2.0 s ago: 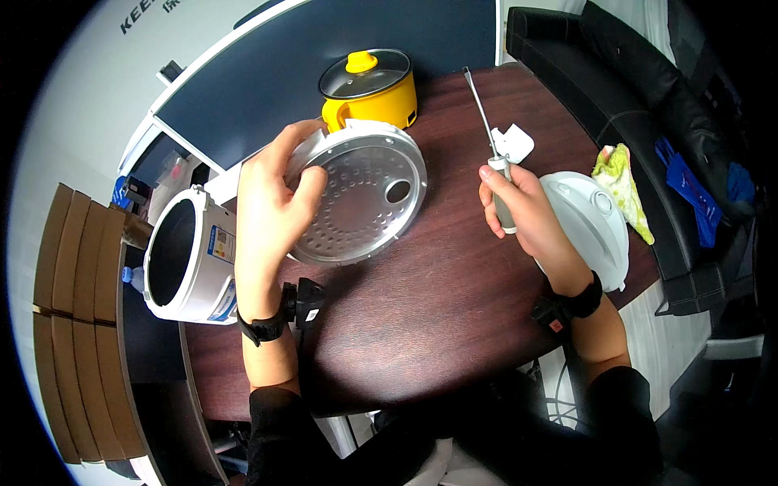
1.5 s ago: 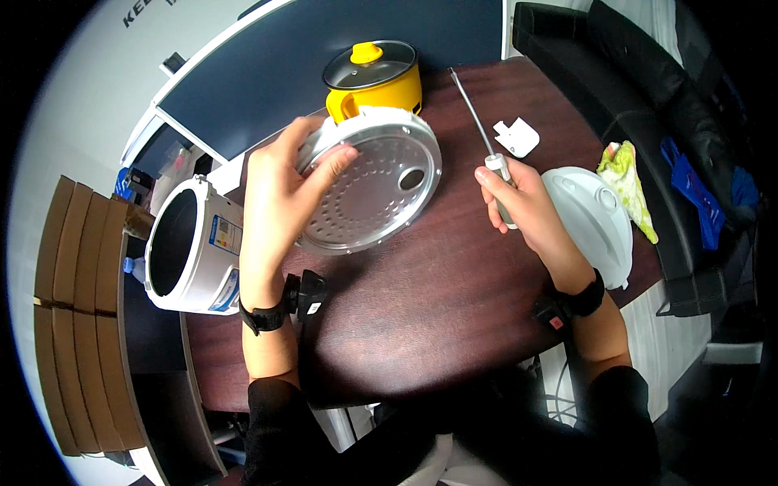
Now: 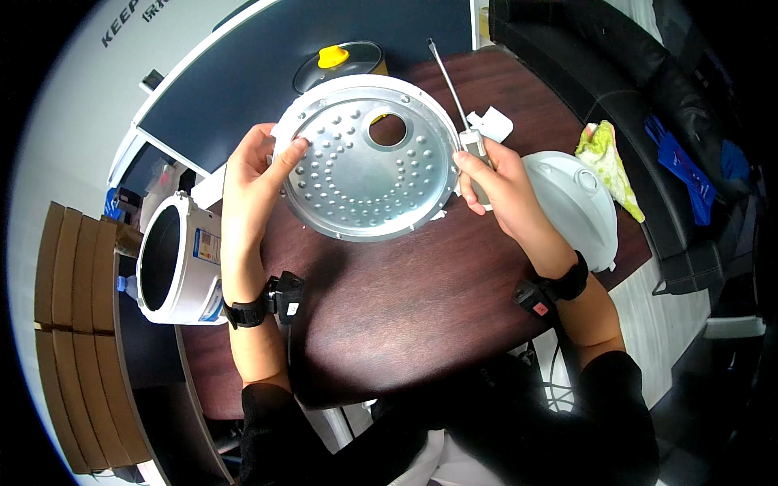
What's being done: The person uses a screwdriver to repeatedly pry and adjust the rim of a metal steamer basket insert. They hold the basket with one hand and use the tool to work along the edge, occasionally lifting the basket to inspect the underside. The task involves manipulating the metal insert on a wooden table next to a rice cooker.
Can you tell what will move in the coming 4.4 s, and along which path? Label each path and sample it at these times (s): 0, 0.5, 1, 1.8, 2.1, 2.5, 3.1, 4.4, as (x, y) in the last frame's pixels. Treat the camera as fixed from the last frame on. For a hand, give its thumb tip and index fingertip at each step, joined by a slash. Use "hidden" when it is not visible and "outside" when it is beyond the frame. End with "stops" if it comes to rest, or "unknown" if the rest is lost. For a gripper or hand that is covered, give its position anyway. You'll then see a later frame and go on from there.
round metal lid insert with white rim: (366, 158) (375, 169) (360, 192) (329, 194) (329, 197) (329, 200) (332, 199) (337, 200)
screwdriver with gray handle: (468, 130) (466, 127) (457, 140) (454, 183) (429, 205) (415, 216) (423, 212) (439, 197)
left hand: (304, 141)/(296, 137) (332, 161)/(320, 146) (343, 179)/(327, 167) (318, 163)/(306, 144) (320, 163)/(308, 147) (319, 170)/(307, 154) (321, 168)/(307, 153) (326, 171)/(310, 154)
right hand: (456, 153)/(454, 163) (450, 148)/(451, 157) (445, 156)/(448, 168) (459, 203)/(460, 188) (436, 220)/(437, 224) (426, 222)/(418, 243) (430, 226)/(429, 237) (440, 218)/(450, 211)

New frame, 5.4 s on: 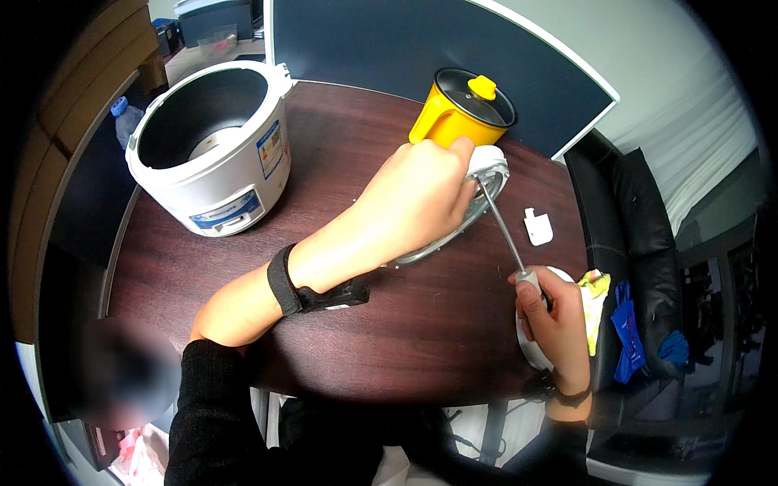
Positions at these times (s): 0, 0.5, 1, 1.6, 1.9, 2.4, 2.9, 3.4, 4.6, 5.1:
screwdriver with gray handle: (523, 270) (509, 276) (535, 253) (515, 279) (507, 275) (519, 267) (531, 258) (512, 278) (505, 277) (540, 255)
right hand: (515, 283)/(514, 286) (523, 283)/(489, 300) (529, 274)/(541, 256) (535, 284)/(497, 302) (524, 282)/(489, 300) unknown

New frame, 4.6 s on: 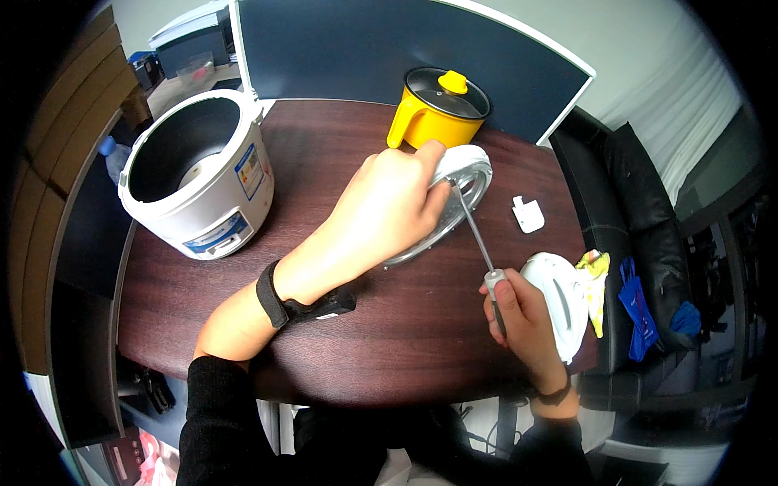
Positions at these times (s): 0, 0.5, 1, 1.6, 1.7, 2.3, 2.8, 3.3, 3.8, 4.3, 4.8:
screwdriver with gray handle: (491, 269) (524, 242) (487, 272) (483, 271) (482, 271) (488, 278) (499, 274) (521, 268) (491, 276) (490, 279) (503, 270)
right hand: (495, 281)/(485, 293) (523, 263)/(530, 250) (504, 276)/(474, 299) (501, 273)/(467, 300) (501, 273)/(467, 301) (510, 275)/(473, 308) (512, 280)/(491, 301) (528, 279)/(508, 294) (510, 276)/(477, 308) (506, 280)/(476, 309) (506, 283)/(502, 294)

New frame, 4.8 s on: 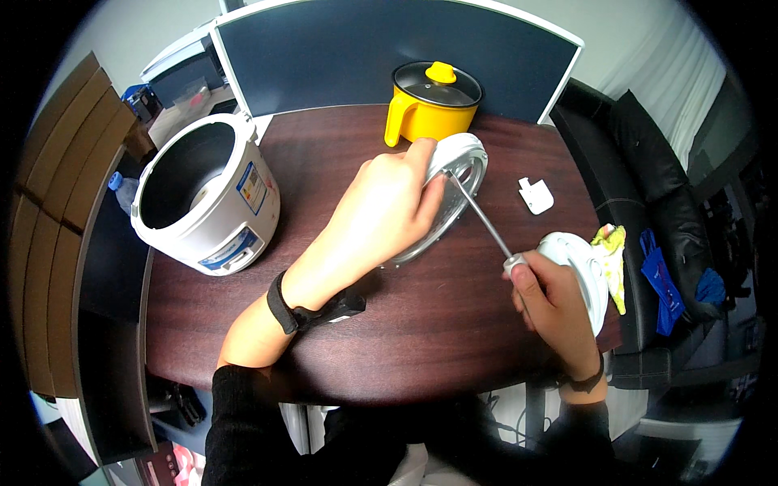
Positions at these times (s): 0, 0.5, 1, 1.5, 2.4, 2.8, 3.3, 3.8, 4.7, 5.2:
screwdriver with gray handle: (508, 254) (537, 227) (505, 253) (502, 253) (506, 254) (528, 236) (529, 235) (501, 270) (525, 240) (532, 234)
right hand: (512, 267)/(511, 279) (538, 244)/(550, 223) (523, 258)/(501, 282) (516, 260)/(501, 283) (520, 260)/(505, 284) (527, 256)/(539, 245) (533, 254)/(540, 250) (518, 271)/(494, 301) (525, 262)/(542, 248) (531, 259)/(551, 237)

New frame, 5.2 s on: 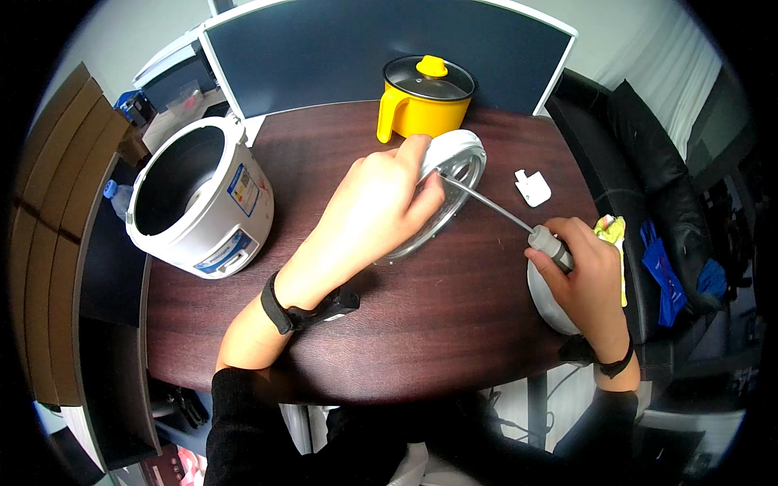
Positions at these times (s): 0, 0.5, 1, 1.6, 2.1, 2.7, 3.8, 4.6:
screwdriver with gray handle: (529, 228) (535, 222) (532, 227) (495, 270) (519, 249) (521, 242) (538, 227) (511, 261)
right hand: (528, 254)/(548, 231) (540, 249)/(559, 223) (537, 255)/(557, 228) (501, 279)/(493, 312) (518, 271)/(532, 272) (518, 266)/(536, 257) (540, 251)/(558, 226) (514, 278)/(514, 295)

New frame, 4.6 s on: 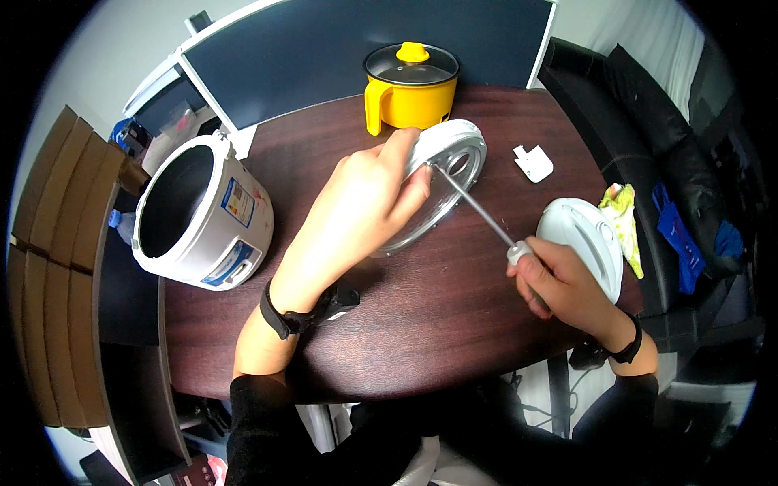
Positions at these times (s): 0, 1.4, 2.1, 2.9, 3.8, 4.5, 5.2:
screwdriver with gray handle: (511, 243) (496, 258) (496, 256) (493, 259) (497, 248) (510, 230) (523, 232)
right hand: (514, 260)/(518, 277) (503, 262)/(494, 303) (500, 263)/(497, 293) (508, 248)/(495, 302) (507, 245)/(502, 293) (507, 254)/(526, 256) (517, 253)/(540, 253)

